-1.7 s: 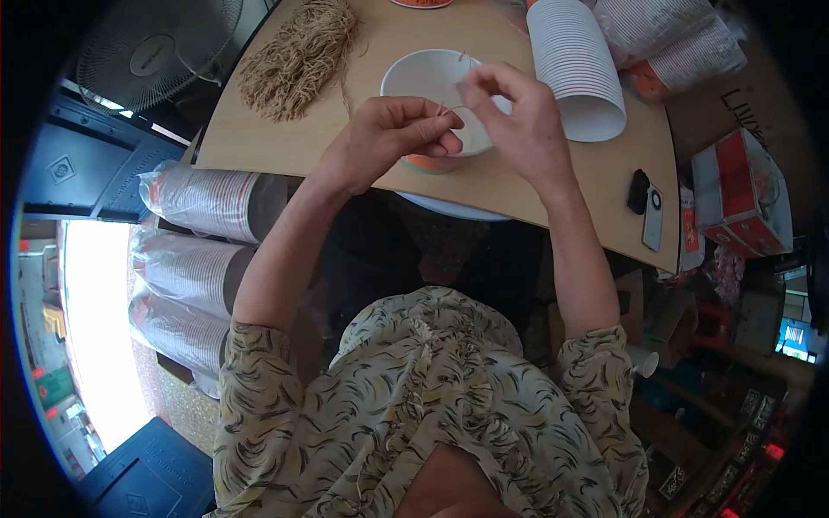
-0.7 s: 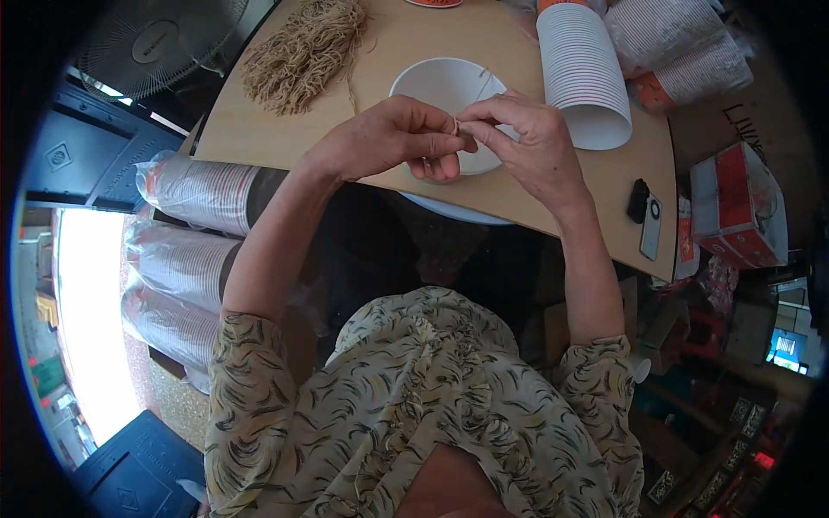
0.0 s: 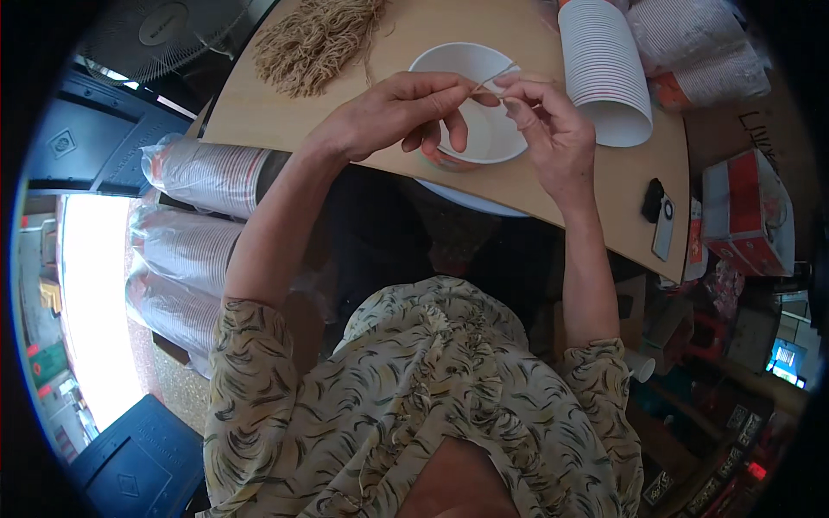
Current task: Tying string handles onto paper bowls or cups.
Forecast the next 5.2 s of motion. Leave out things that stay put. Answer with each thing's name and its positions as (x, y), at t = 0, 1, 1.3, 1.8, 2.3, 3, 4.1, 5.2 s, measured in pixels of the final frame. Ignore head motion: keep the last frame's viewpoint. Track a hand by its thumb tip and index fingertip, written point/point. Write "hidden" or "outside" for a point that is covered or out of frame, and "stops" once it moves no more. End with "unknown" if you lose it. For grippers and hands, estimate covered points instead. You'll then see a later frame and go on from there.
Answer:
twine string handle: (490, 83) (500, 91) (502, 91) (500, 94) (495, 89) (499, 100) (497, 115) (503, 118)
left hand: (465, 92)/(486, 108) (478, 86)/(492, 105) (484, 90)/(488, 100) (483, 104)/(485, 98) (487, 103)/(484, 88) (483, 101)/(479, 102) (489, 109)/(490, 106) (493, 122)/(492, 113)
right hand: (510, 103)/(507, 94) (522, 87)/(519, 86) (522, 87)/(515, 88) (516, 83)/(505, 82) (503, 88)/(492, 90) (521, 81)/(504, 71) (502, 122)/(504, 116) (513, 116)/(500, 115)

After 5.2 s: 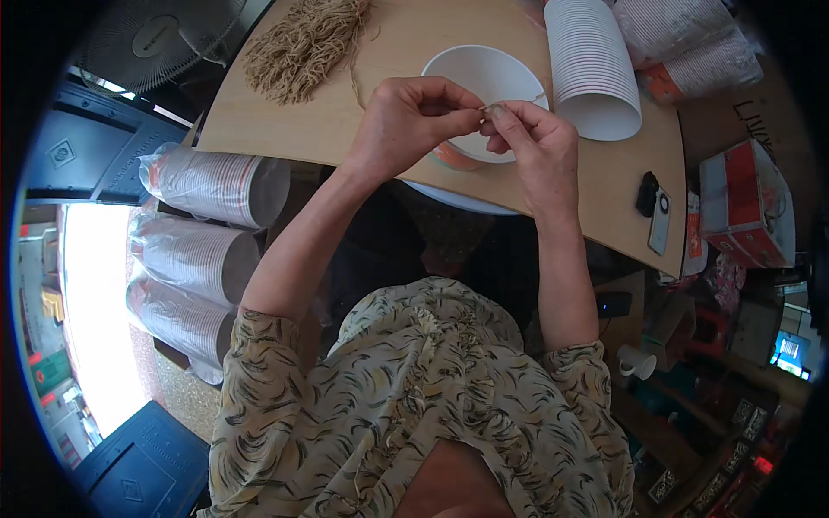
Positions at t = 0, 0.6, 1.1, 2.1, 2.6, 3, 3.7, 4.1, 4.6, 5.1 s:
twine string handle: (486, 111) (487, 116) (480, 118) (483, 122) (479, 126) (482, 116) stops
right hand: (495, 109)/(483, 109) (506, 107)/(498, 96) (488, 116)/(483, 110) (488, 123)/(487, 122) (486, 124)/(484, 125) (491, 114)/(481, 110) (498, 110)/(487, 111) (496, 113)/(486, 116) stops

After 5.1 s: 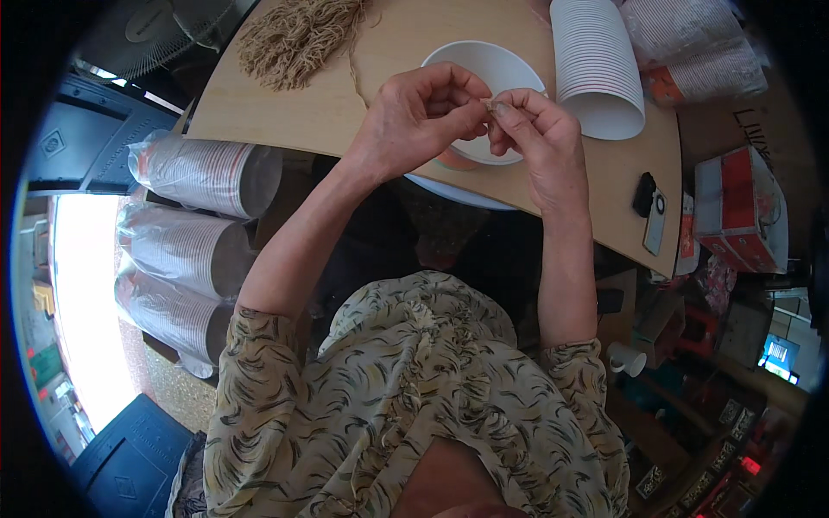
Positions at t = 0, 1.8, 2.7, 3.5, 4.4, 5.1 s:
orange paper bucket: (482, 101) (482, 101) (482, 101) (482, 101) (478, 140) (516, 64)
twine string handle: (490, 104) (493, 106) (499, 110) (494, 121) (431, 100) (423, 116)
left hand: (483, 109)/(484, 103) (482, 115)/(479, 104) (478, 114)/(482, 95) (473, 128)/(473, 117) (440, 85)/(443, 76) (420, 15)/(432, 3)
right hand: (498, 104)/(488, 109) (507, 100)/(493, 106) (516, 94)/(503, 101) (508, 128)/(508, 124) (546, 240)/(531, 220) (617, 82)/(567, 61)

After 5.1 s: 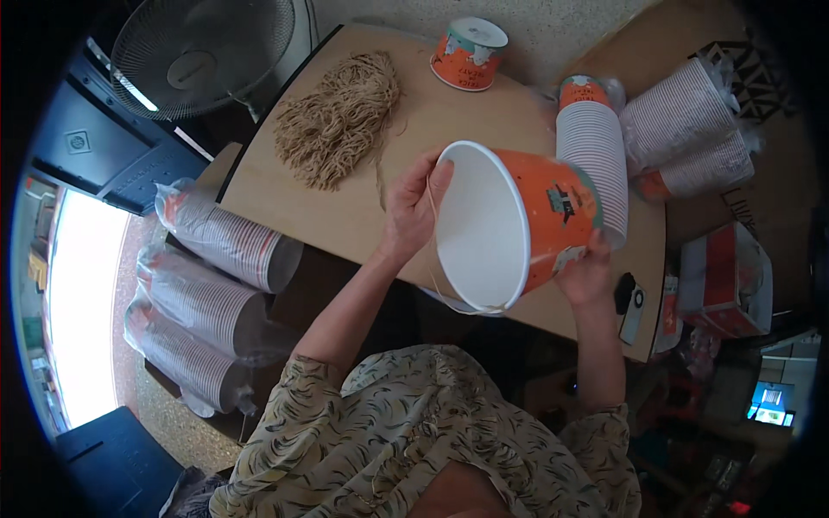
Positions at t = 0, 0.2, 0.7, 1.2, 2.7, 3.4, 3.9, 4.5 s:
orange paper bucket: (516, 225) (550, 143) (511, 15) (495, 62) (497, 72) stops
twine string handle: (438, 259) (439, 168) (458, 44) (449, 75) hidden hidden hidden hidden
white mug: hidden hidden hidden hidden (602, 431) (617, 418) (563, 428) (516, 448)
loose twine strand: (380, 181) (380, 181) (380, 181) (380, 181) (380, 181) (380, 181) (380, 181) (348, 199)
left hand: (445, 165)/(456, 150) (416, 103)/(430, 99) (446, 47)/(451, 39) (438, 82)/(444, 69) (436, 255)/(443, 247) (447, 262)/(454, 257) (447, 269)/(452, 264) (379, 227)/(375, 206)
right hand: (597, 229)/(561, 200) (604, 170)/(590, 141) (517, 11)/outside (481, 55)/(524, 34) (595, 436)/(588, 431) (605, 440)/(595, 434) (587, 454)/(583, 431) (553, 486)/(561, 454)

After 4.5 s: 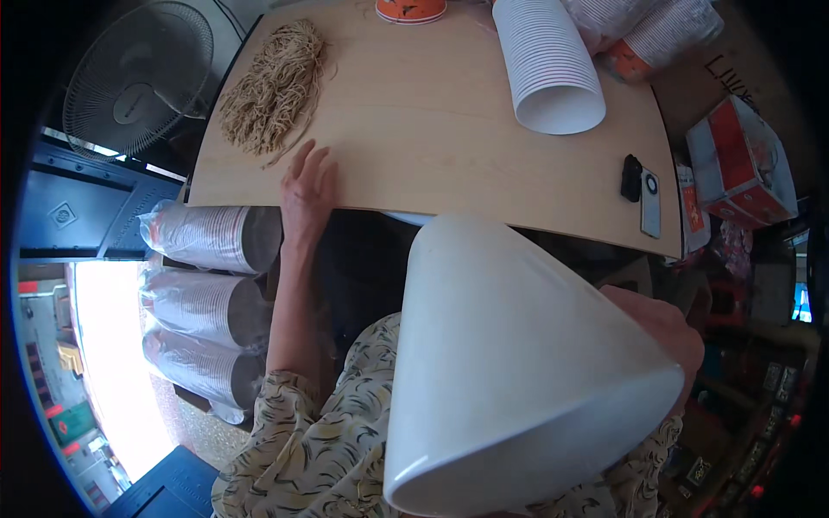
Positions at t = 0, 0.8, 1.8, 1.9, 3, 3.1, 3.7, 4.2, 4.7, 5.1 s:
white mug: (525, 376) (528, 373) (561, 359) (562, 360) (578, 388) (567, 398) (731, 284) (655, 341) stops
loose twine strand: (288, 150) hidden hidden hidden hidden hidden hidden hidden (299, 169) (299, 169)
left hand: (328, 168)/(318, 149) (309, 139)/(301, 126) (308, 140)/(300, 126) (308, 140)/(300, 126) (295, 142)/(288, 127) (289, 145)/(283, 131) (291, 140)/(280, 128) (293, 138)/(284, 127) (422, 99)/(427, 83) (549, 83)/(548, 62)
right hand: (579, 426)/(582, 371) (572, 465)/(620, 394) (604, 454)/(647, 432) (603, 457)/(647, 433) (613, 456)/(659, 419) (618, 435)/(648, 397) (723, 322)/(709, 319) (655, 346)/(648, 342) (649, 352)/(651, 356) (598, 144)/(582, 138)

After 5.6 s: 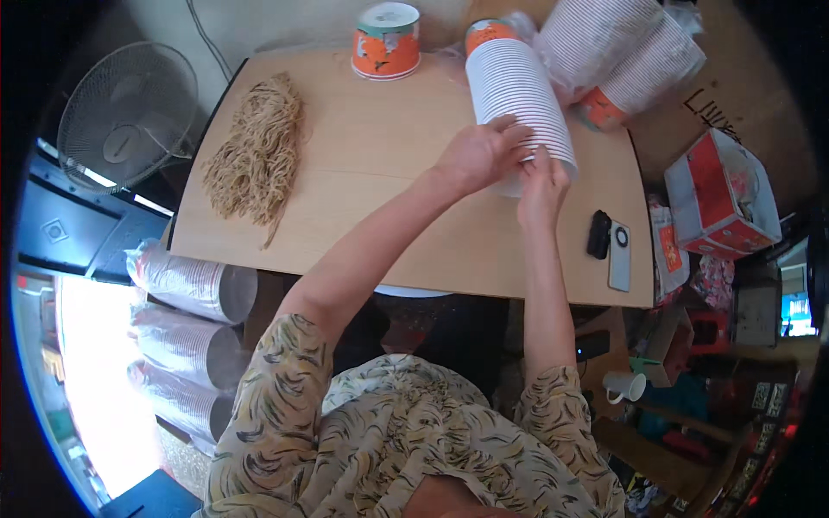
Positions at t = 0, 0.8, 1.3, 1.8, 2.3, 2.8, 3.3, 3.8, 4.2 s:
orange paper bucket: (534, 175) (548, 240) (401, 231) (381, 254) (368, 265) (361, 276) (365, 282) (419, 226) (441, 188)
left hand: (527, 156)/(531, 134) (486, 142)/(495, 136) (341, 203)/(363, 191) (336, 202)/(363, 202) (330, 243)/(340, 221) (328, 246)/(336, 230) (331, 248)/(337, 242) (369, 187)/(385, 179) (368, 190)/(371, 183)
right hand: (544, 149)/(530, 149) (520, 301)/(525, 290) (396, 296)/(388, 281) (385, 316)/(426, 228) (362, 328)/(403, 261) (361, 334)/(391, 284) (363, 335)/(395, 297) (398, 297)/(477, 254) (432, 285)/(470, 254)

